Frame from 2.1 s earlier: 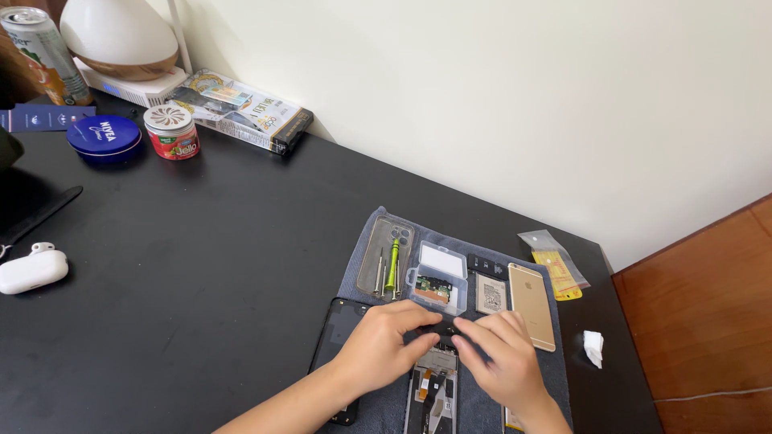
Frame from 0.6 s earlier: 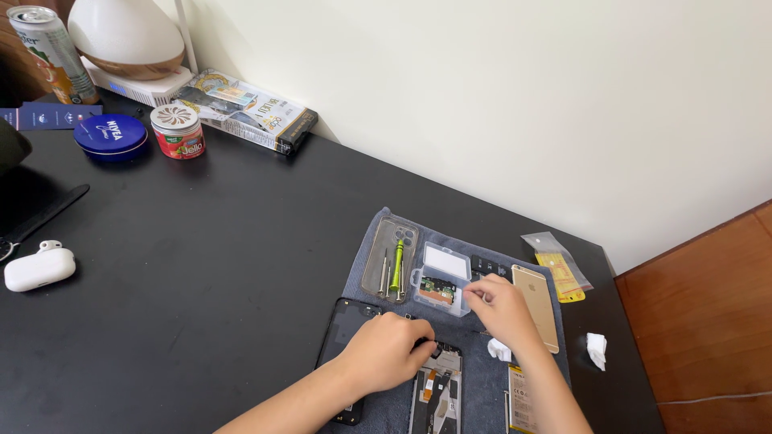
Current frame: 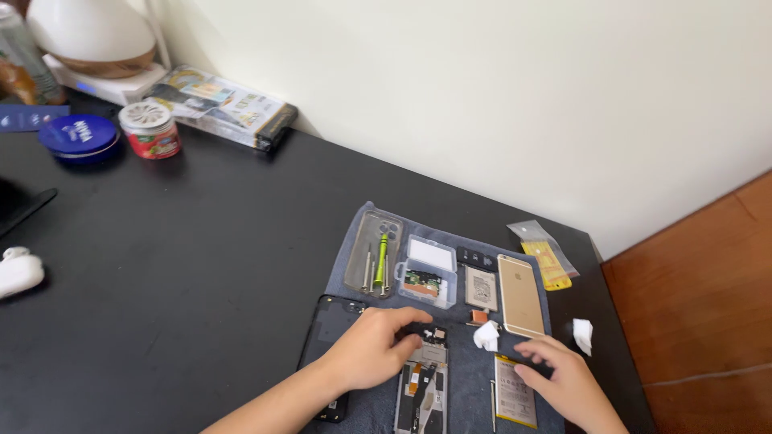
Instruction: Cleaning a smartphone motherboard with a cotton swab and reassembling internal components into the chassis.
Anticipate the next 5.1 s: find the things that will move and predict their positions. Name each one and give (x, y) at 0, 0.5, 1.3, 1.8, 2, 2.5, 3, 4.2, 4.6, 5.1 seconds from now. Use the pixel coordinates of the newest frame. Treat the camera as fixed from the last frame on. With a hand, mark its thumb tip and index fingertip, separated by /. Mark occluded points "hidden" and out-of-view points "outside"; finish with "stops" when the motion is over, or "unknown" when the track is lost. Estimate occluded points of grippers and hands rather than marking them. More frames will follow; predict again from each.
black phone speaker module: (428, 334) (429, 339) (437, 361) (445, 365) (444, 366) (439, 364) (441, 367) (454, 373) (458, 378) (458, 384)
crumpled white tissue: (486, 336) (485, 339) (455, 380) (503, 379) (490, 381) (462, 364) (462, 368) (492, 366) (485, 370) (483, 373)
left hand: (417, 337)/(431, 322) (424, 348)/(429, 331) (438, 375)/(445, 360) (440, 374)/(444, 359) (438, 375)/(443, 361) (442, 379)/(445, 363) (444, 383)/(446, 366) (446, 376)/(447, 367) (449, 380)/(455, 363) (456, 396)/(453, 386)
right hand: (519, 369)/(513, 354) (493, 352)/(483, 343) (460, 381)/(454, 373) (484, 384)/(505, 402) (468, 385)/(486, 390) (464, 379)/(460, 371) (469, 379)/(461, 376) (491, 380)/(486, 368) (487, 390)/(477, 377) (477, 391)/(477, 379)

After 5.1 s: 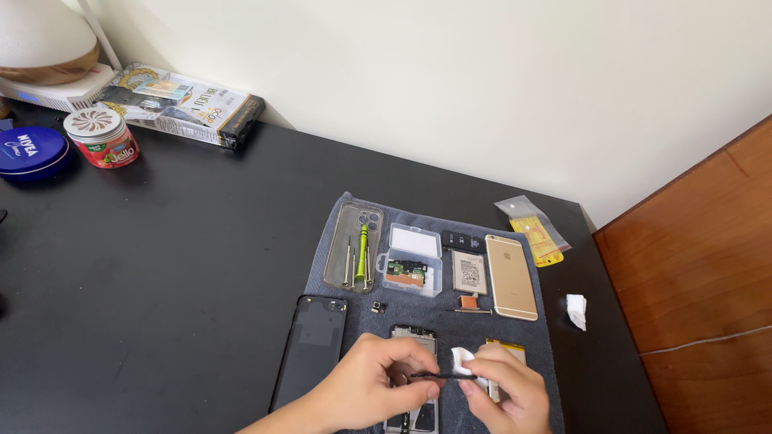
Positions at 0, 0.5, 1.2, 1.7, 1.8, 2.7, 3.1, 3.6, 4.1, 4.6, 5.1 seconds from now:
black phone speaker module: (442, 376) (445, 365) (444, 370) (433, 347) (434, 359) (434, 371) (433, 374) (440, 362) (441, 361) (439, 361) (430, 377)
crumpled white tissue: (466, 363) (482, 354) (452, 385) (480, 361) (454, 362) (451, 356) (452, 360) (439, 377) (438, 378) (439, 374) (449, 365)
left hand: (439, 388)/(435, 379) (433, 374)/(426, 370) (432, 378)/(436, 357) (417, 361)/(439, 362) (421, 372)/(440, 380) (421, 391)/(443, 391) (426, 392)/(450, 385) (425, 395)/(441, 395) (422, 395)/(442, 394) (422, 393)/(447, 389) (424, 393)/(440, 396)
right hand: (463, 380)/(462, 368) (472, 365)/(478, 363) (456, 381)/(446, 374) (471, 363)/(471, 358) (452, 363)/(449, 360) (464, 366)/(451, 355) (461, 369)/(450, 362) (443, 386)/(436, 378) (444, 386)/(437, 381) (446, 384)/(438, 376) (455, 372)/(447, 367)

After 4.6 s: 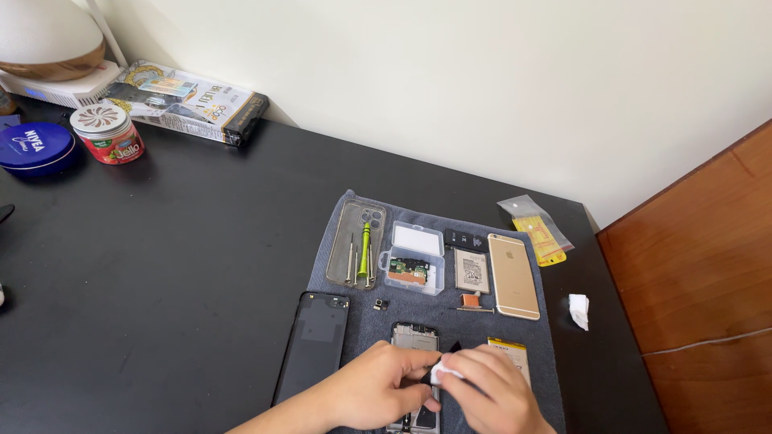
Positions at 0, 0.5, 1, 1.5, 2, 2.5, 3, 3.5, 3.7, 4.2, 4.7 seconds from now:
black phone speaker module: (442, 359) (433, 375) (437, 369) (446, 347) (432, 353) (417, 375) (416, 375) (416, 377) (415, 376) (427, 375) (427, 375)
crumpled white tissue: (442, 371) (452, 363) (464, 354) (468, 358) (468, 364) (434, 376) (433, 373) (433, 376) (431, 375) (440, 372) (442, 370)
left hand: (425, 391)/(450, 386) (426, 390)/(442, 393) (430, 390)/(433, 393) (430, 360)/(450, 341) (428, 367)/(433, 339) (426, 382)/(441, 369) (424, 383)/(439, 373) (423, 386)/(438, 377) (424, 384)/(438, 379) (421, 386)/(432, 372) (424, 387)/(432, 372)
right hand: (448, 381)/(441, 374) (458, 370)/(450, 365) (462, 359)/(458, 351) (473, 357)/(463, 355) (483, 362)/(468, 364) (450, 383)/(442, 373) (446, 382)/(436, 378) (452, 384)/(435, 375) (446, 385)/(431, 376) (457, 379)/(440, 373) (458, 376)/(445, 374)

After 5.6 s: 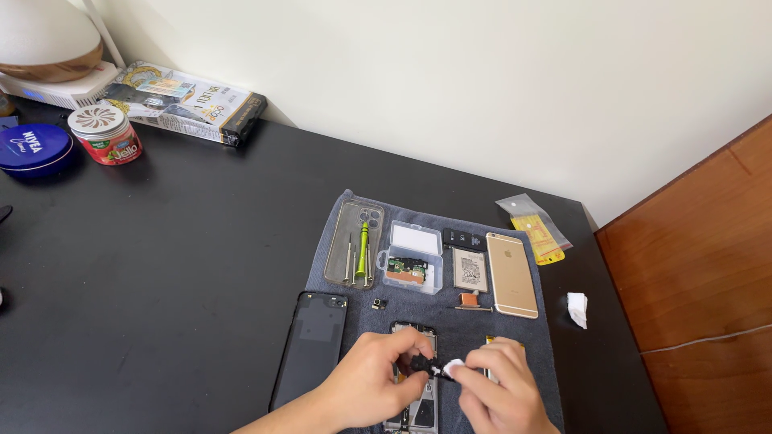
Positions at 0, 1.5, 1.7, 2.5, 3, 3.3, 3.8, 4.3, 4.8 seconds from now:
black phone speaker module: (429, 365) (428, 362) (428, 362) (428, 360) (422, 360) (425, 361) (422, 359) (425, 357) (405, 319)
crumpled white tissue: (454, 368) (452, 368) (448, 367) (449, 361) (441, 358) (445, 361) (432, 362) (437, 363) (465, 337)
left hand: (424, 376)/(428, 360) (420, 370)/(428, 357) (421, 372)/(428, 359) (418, 368)/(427, 356) (417, 372)/(428, 358) (416, 371)/(431, 356) (417, 370)/(437, 353) (415, 363)/(434, 347) (398, 328)/(406, 312)
right hand: (469, 374)/(454, 371) (464, 374)/(454, 373) (461, 374)/(450, 374) (462, 369)/(460, 366) (457, 365)/(454, 368) (462, 367)/(454, 367) (450, 372)/(436, 367) (458, 372)/(441, 368) (479, 346)/(466, 340)

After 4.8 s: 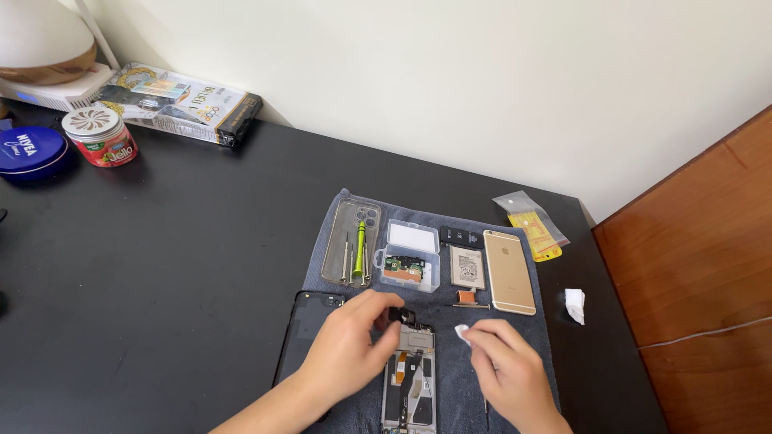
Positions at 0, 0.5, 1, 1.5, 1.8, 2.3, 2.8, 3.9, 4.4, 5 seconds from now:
black phone speaker module: (402, 316) (419, 336) (432, 347) (440, 354) (437, 359) (433, 365) (426, 384) hidden hidden hidden
left hand: (395, 325)/(403, 309) (415, 335)/(413, 336) (411, 331)/(417, 348) (417, 344)/(412, 362) (419, 347)/(420, 351) (419, 374)/(425, 353) (410, 358)/(406, 342) (378, 417)/(370, 406) (381, 428)/(372, 414) (378, 427)/(375, 416)
right hand: (477, 342)/(463, 336) (468, 337)/(462, 310) (444, 364)/(452, 345) (446, 368)/(455, 351) (444, 374)/(454, 356) (447, 379)/(453, 354) (439, 398)/(438, 376) outside (422, 428)/outside outside

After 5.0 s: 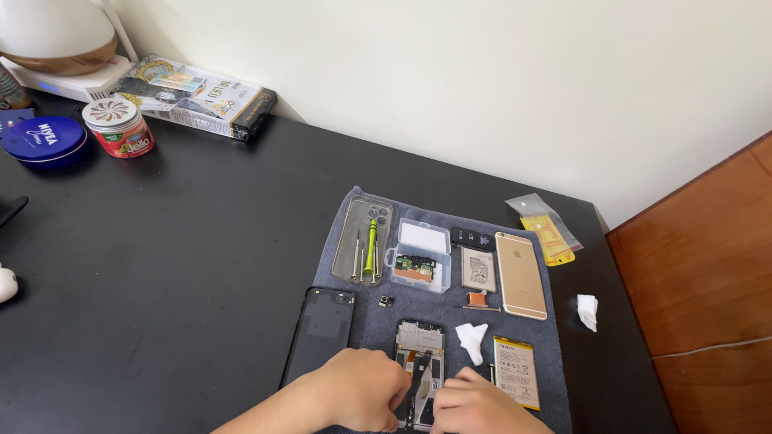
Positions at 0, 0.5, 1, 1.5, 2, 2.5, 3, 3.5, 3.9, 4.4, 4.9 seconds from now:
left hand: (386, 425)/(383, 414) (391, 427)/(388, 400) (398, 428)/(393, 400) (395, 431)/(393, 403) (396, 429)/(392, 400) (388, 425)/(394, 406) stops
right hand: outside (427, 433)/outside outside (428, 427)/(454, 433) outside outside (410, 428)/outside outside outside outside outside

